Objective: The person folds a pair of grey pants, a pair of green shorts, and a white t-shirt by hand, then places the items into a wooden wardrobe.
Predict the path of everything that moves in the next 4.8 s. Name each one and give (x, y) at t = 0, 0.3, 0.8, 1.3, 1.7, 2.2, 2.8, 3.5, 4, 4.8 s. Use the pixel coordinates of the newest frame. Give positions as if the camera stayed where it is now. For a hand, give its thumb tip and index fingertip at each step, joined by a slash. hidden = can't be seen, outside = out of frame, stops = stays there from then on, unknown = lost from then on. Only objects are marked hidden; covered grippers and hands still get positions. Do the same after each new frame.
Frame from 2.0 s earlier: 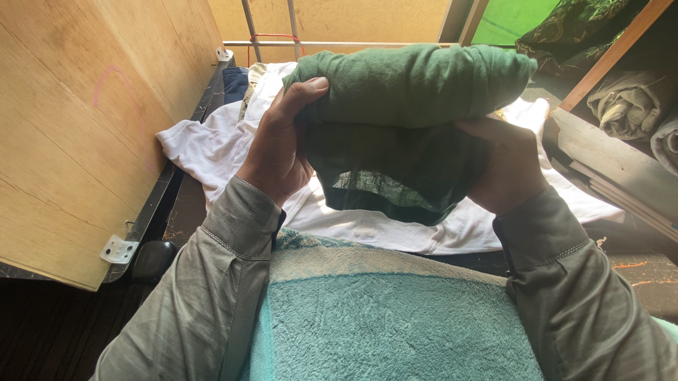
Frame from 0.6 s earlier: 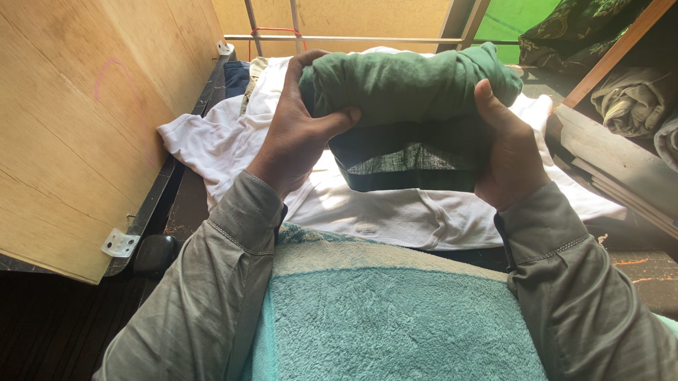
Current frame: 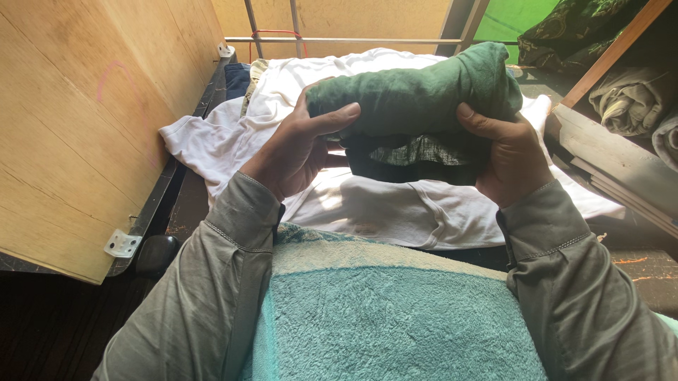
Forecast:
green shorts: (413, 106) (410, 102) (409, 102) (412, 103) (416, 104) (417, 104) (414, 83) (436, 86) (434, 83) (488, 72)
left hand: (352, 118)/(346, 85) (345, 119)/(338, 87) (352, 130)/(337, 80) (351, 127)/(341, 84) (344, 107)/(352, 98) (346, 109)/(347, 87) (356, 112)/(338, 67) (368, 137)/(363, 82) (368, 142)/(366, 82) (390, 152)/(430, 88)
right hand: (466, 106)/(450, 88) (460, 119)/(454, 89) (459, 124)/(451, 89) (459, 127)/(451, 82) (459, 130)/(454, 86) (459, 130)/(451, 86) (463, 108)/(447, 78) (500, 90)/(458, 75) (496, 96)/(459, 78) (553, 63)/(517, 63)

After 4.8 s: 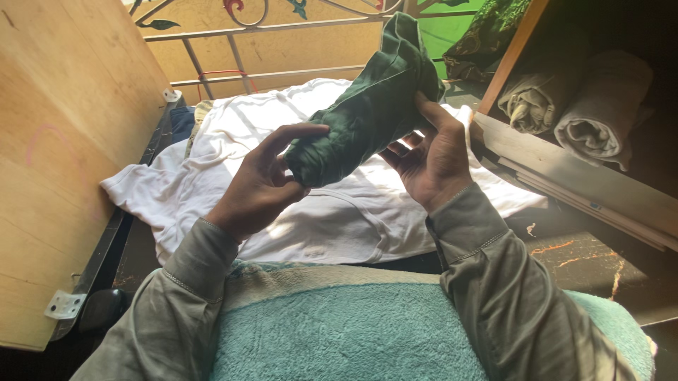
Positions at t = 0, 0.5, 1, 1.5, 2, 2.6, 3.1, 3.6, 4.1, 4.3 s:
green shorts: (369, 111) (487, 68) (623, 65) outside outside (673, 112) (627, 133) (575, 158) stops
left hand: (304, 190)/(324, 131) (435, 162)/(451, 98) (565, 157)/(603, 88) (666, 166)/outside (665, 182)/outside (620, 212)/(622, 163) (536, 193)/(557, 129) (288, 183)/(280, 135) (174, 247)/(187, 229) (185, 267)/(200, 230)
right hand: (423, 94)/(402, 95) (551, 46)/(515, 62) outside/(665, 61) outside outside outside (634, 75)/(649, 59) (391, 145)/(391, 132) (367, 225)/(362, 216) (368, 255)/(357, 219)

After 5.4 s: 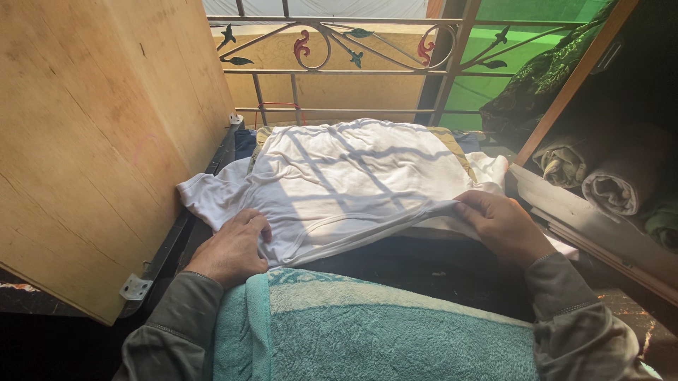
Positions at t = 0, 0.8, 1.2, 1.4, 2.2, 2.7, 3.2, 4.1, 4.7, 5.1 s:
white t-shirt: (350, 188) (356, 172) (354, 170) (353, 172) (355, 180) (378, 99) (375, 116) (402, 142) (378, 164) (376, 165)
left hand: (262, 268)/(267, 240) (244, 209)/(247, 201) (240, 194)/(238, 193) (250, 210)/(248, 197) (238, 194)/(238, 185) (234, 94)/(232, 80) (232, 110)/(234, 103) (307, 119)/(303, 106) (389, 197)/(388, 118) (371, 184)/(370, 149)
right hand: (456, 208)/(452, 208) (471, 181)/(467, 184) (470, 188)/(457, 192) (451, 216)/(453, 187) (464, 222)/(455, 218) (553, 103)/(551, 96) (532, 112)/(539, 101) (602, 119)/(613, 107) (410, 198)/(390, 167) (376, 209)/(379, 147)

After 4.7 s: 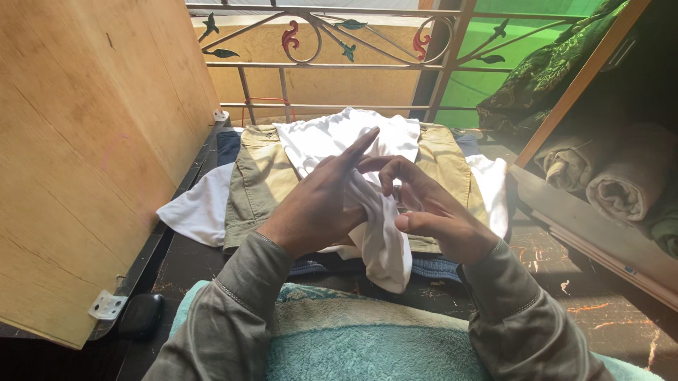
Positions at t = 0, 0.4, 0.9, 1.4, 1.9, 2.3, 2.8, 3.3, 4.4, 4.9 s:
white t-shirt: (366, 175) (364, 177) (347, 154) (341, 164) (345, 165) (372, 150) (406, 131) (401, 139) (356, 133) (360, 162)
left hand: (378, 215)/(375, 127) (358, 199)/(356, 160) (301, 142)/(287, 137) (299, 144)/(282, 142) (296, 143)/(291, 147) (306, 155)/(298, 146) (284, 121)/(281, 119) (281, 124)/(248, 115) (251, 125)/(235, 101) (273, 154)/(280, 163)
right hand: (402, 222)/(378, 183) (363, 234)/(365, 161) (392, 191)/(395, 177) (429, 166)/(423, 169) (357, 228)/(358, 190) (481, 148)/(461, 137) (549, 139)/(540, 120) (540, 141)/(516, 131) (474, 139)/(476, 134) (469, 131)/(445, 129)

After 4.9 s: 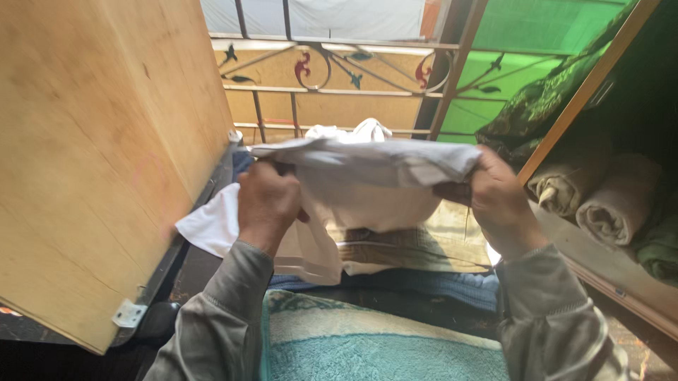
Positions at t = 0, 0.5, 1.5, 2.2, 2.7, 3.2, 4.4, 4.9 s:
white t-shirt: (366, 180) outside (382, 212) (385, 204) (375, 206) stops
left hand: (285, 171)/(291, 179) outside (314, 178)/(308, 185) (287, 214)/(286, 206) (281, 184)/(275, 178) (257, 174)/(263, 173) (295, 155)/(296, 155) (372, 183)/(376, 176)
right hand: (464, 153)/(443, 152) outside (469, 165)/(435, 179) (474, 164)/(464, 151) (461, 188)/(449, 174) (456, 183)/(432, 169) (443, 165)/(424, 151) (383, 180)/(369, 161)

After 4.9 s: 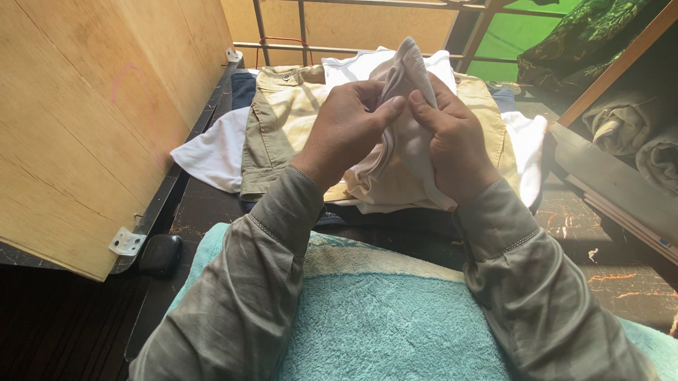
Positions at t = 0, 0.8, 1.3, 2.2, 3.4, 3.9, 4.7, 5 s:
white t-shirt: (403, 132) (412, 124) (451, 93) (410, 122) (424, 135) (423, 123) (411, 122) (417, 120)
left hand: (402, 99)/(405, 92) (413, 103)/(420, 82) (387, 102)/(400, 75) (342, 84)/(354, 65) (385, 144)/(370, 108) (375, 102)/(367, 70) (366, 97)/(361, 71) (366, 95)/(373, 92)
right hand: (416, 94)/(399, 71) (414, 103)/(413, 71) (523, 56)/(517, 18) (484, 106)/(474, 93) (500, 120)/(498, 127) (512, 82)/(481, 73) (469, 96)/(460, 78) (476, 89)/(468, 65)

